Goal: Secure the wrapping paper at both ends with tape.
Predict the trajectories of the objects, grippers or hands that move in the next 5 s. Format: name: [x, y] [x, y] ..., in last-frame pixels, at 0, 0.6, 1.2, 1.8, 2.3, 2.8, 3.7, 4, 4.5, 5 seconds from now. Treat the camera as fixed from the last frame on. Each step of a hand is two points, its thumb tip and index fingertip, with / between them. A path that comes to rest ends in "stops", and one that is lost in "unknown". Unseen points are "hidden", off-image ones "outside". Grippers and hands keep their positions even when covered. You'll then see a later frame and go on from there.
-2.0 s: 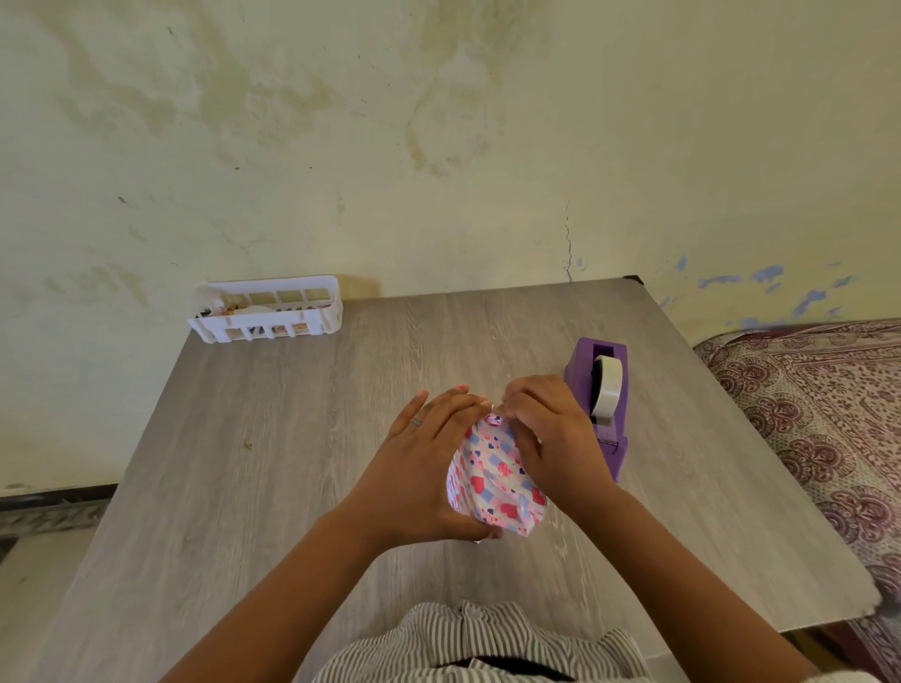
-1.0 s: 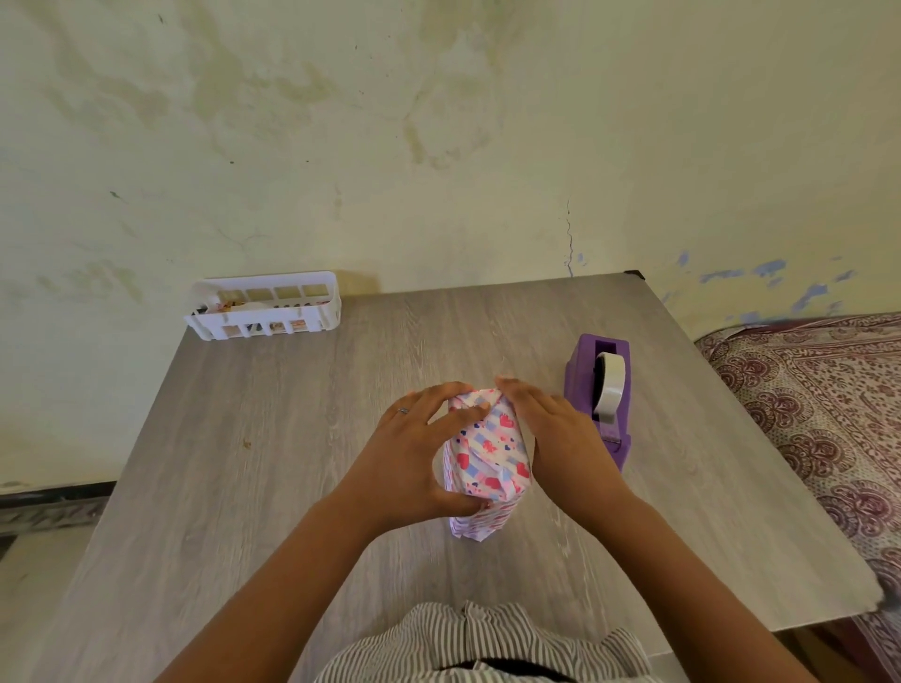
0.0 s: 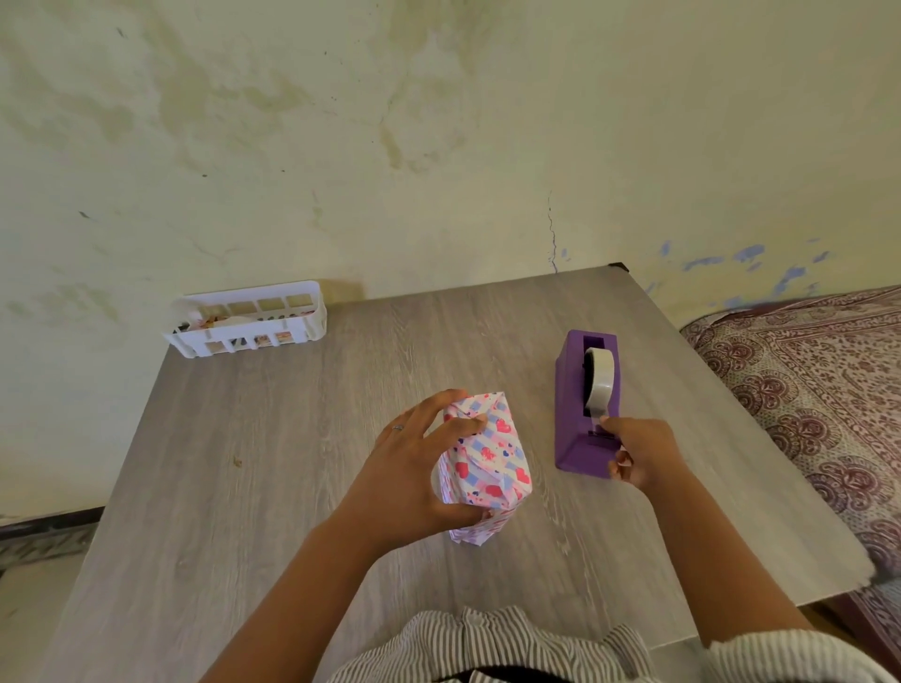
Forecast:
box wrapped in pink heart-patterned paper: [486, 463] [482, 461] [485, 459] [491, 457] [497, 460] [509, 469] [516, 484] [500, 485] [487, 472] [490, 468]
piece of clear tape: hidden hidden hidden hidden [607, 453] [543, 417] [509, 437] hidden hidden hidden
left hand: [498, 509]/[482, 417] [497, 506]/[479, 415] [498, 502]/[481, 413] [503, 500]/[489, 411] [512, 507]/[498, 413] [526, 523]/[508, 428] [541, 530]/[515, 410] [516, 536]/[491, 419] [498, 523]/[479, 425] [502, 516]/[483, 422]
right hand: [598, 424]/[600, 433] [603, 426]/[603, 432] [611, 451]/[617, 450] [607, 455]/[605, 458] [610, 448]/[601, 444] [542, 407]/[563, 346] [506, 429]/[534, 390] [487, 435]/[517, 415] [616, 421]/[623, 425] [598, 426]/[605, 426]

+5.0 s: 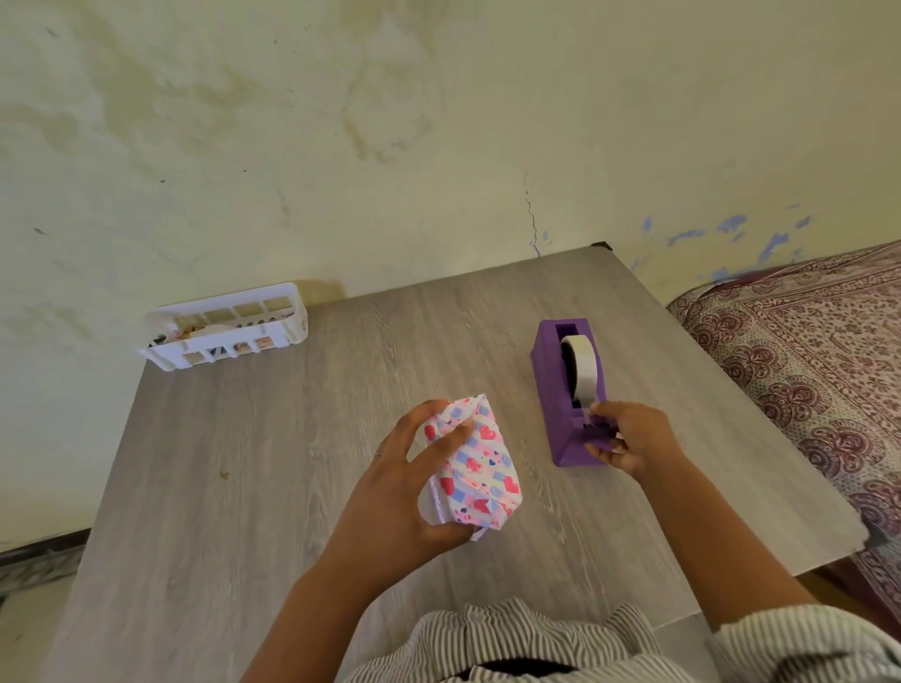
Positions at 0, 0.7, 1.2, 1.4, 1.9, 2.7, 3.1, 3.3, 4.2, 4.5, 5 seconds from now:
box wrapped in pink heart-patterned paper: [474, 466] [474, 463] [476, 463] [479, 460] [481, 462] [487, 475] [500, 487] [497, 483] [491, 479] stops
piece of clear tape: hidden hidden hidden hidden [579, 417] [471, 414] hidden hidden hidden hidden hidden
left hand: [489, 515]/[465, 419] [494, 517]/[467, 417] [494, 515]/[468, 417] [496, 512]/[475, 412] [504, 519]/[467, 413] [514, 525]/[465, 411] [526, 526]/[475, 430] stops
right hand: [587, 412]/[594, 411] [593, 436]/[593, 445] [597, 434]/[604, 460] [598, 431]/[610, 450] [584, 416]/[592, 374] [473, 404]/[513, 362] [500, 426]/[498, 419] [534, 424]/[530, 417] [590, 419]/[593, 420] [586, 432]/[589, 433] [586, 437]/[589, 444]

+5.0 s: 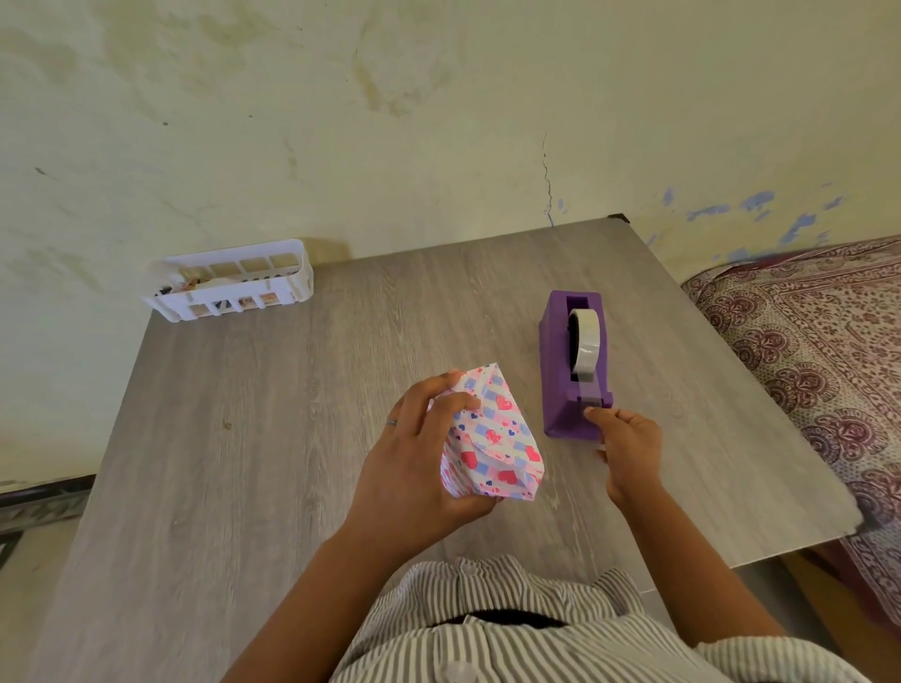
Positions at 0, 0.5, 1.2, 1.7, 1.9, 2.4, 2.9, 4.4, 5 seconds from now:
box wrapped in pink heart-patterned paper: [491, 438] [488, 439] [497, 441] [509, 455] [517, 465] [486, 438] [462, 414] [450, 463] [445, 464]
piece of clear tape: hidden [590, 446] [500, 390] [485, 395] hidden hidden hidden hidden hidden
left hand: [517, 492]/[473, 397] [517, 495]/[473, 400] [516, 481]/[484, 389] [532, 491]/[480, 383] [544, 473]/[488, 380] [518, 476]/[451, 379] [479, 458]/[397, 336] [423, 350]/[432, 354] [404, 338]/[416, 342]
right hand: [587, 409]/[590, 416] [586, 454]/[588, 474] [497, 384]/[514, 344] [480, 387]/[507, 368] [483, 395]/[511, 381] [496, 415]/[521, 423] [529, 410]/[510, 399] [437, 379]/[441, 377] [429, 377]/[435, 378]

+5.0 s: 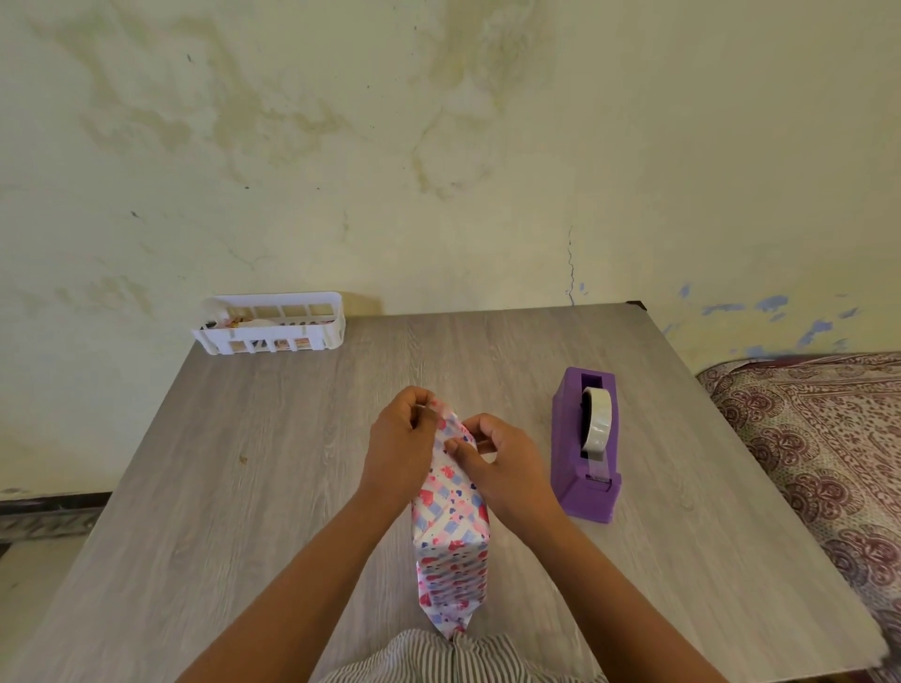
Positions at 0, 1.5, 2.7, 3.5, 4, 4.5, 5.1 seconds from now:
left hand: [426, 395]/[436, 400] [434, 427]/[439, 427] [447, 413]/[449, 421] [438, 422]/[450, 423] [437, 422]/[442, 429] [445, 424]/[440, 388] [439, 447]/[450, 443]
right hand: [446, 435]/[450, 436] [464, 383]/[469, 395] [451, 426]/[460, 433] [436, 430]/[446, 421] [441, 435]/[443, 429] [447, 432]/[454, 431] [461, 440]/[463, 439]

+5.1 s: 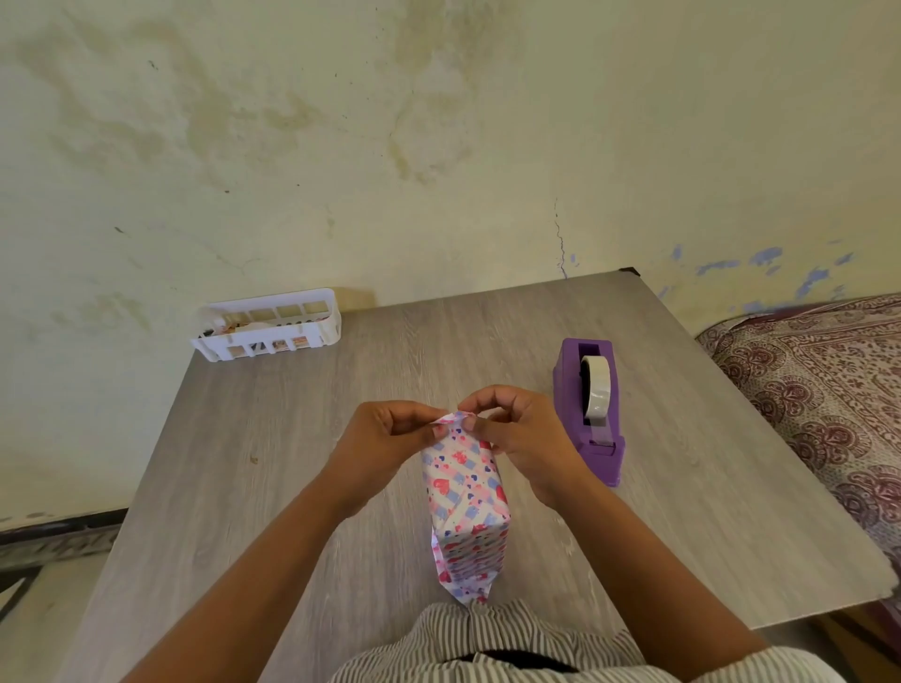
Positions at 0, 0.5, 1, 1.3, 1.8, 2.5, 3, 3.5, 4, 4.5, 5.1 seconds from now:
box wrapped in pink heart-patterned paper: [467, 506] [479, 501] [475, 504] [476, 509] [473, 502] [464, 499] [475, 441] [485, 452] [493, 454] [492, 454] [499, 460]
left hand: [441, 426]/[452, 421] [485, 504]/[463, 415] [483, 528]/[458, 423] [479, 529]/[460, 425] [475, 530]/[468, 427] [472, 528]/[458, 428] [499, 498]/[466, 408] [512, 507]/[476, 415] [519, 512]/[482, 419] [520, 511]/[482, 420] [527, 518]/[492, 423]
right hand: [462, 416]/[463, 415] [483, 406]/[479, 412] [479, 414]/[466, 410] [485, 426]/[469, 427] [501, 425]/[494, 409] [512, 438]/[487, 428] [614, 420]/[627, 429] [596, 430]/[604, 436] [606, 440]/[606, 443] [601, 456]/[605, 466] [606, 485]/[605, 497]

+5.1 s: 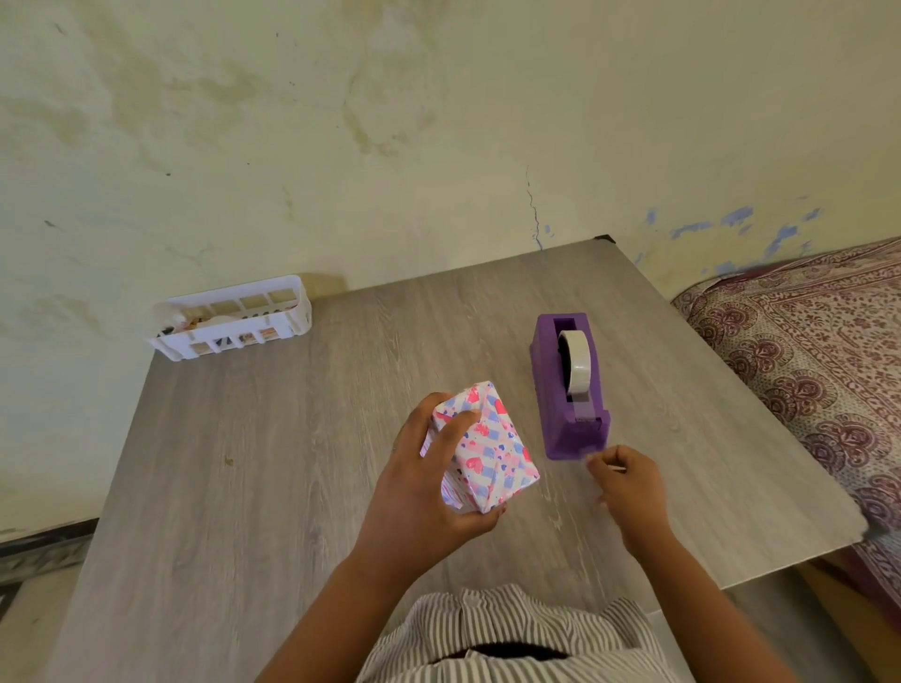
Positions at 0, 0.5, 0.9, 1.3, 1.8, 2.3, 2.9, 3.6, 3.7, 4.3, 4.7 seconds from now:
box wrapped in pink heart-patterned paper: [481, 448] [486, 449] [488, 453] [486, 460] [482, 458] [481, 456] [480, 449] [482, 448] [482, 447] [489, 450] [501, 461]
piece of clear tape: [591, 456] [557, 403] [494, 422] [482, 421] hidden hidden hidden hidden hidden hidden hidden
piece of clear tape: hidden hidden hidden hidden hidden hidden hidden hidden hidden [576, 410] [521, 409]
left hand: [514, 504]/[473, 411] [511, 502]/[471, 405] [527, 504]/[488, 406] [514, 495]/[469, 412] [506, 511]/[470, 416] [504, 509]/[460, 403] [504, 501]/[462, 397] [507, 500]/[465, 398] [508, 499]/[463, 397] [511, 503]/[477, 397] [523, 523]/[501, 413]
right hand: [591, 459]/[591, 470] [556, 392]/[601, 309] [492, 415]/[522, 333] [482, 413]/[504, 374] [471, 453]/[513, 408] [595, 400]/[598, 416] [588, 415]/[593, 416] [583, 430]/[586, 434] [584, 431]/[588, 436] [577, 420]/[565, 406] [518, 401]/[528, 372]

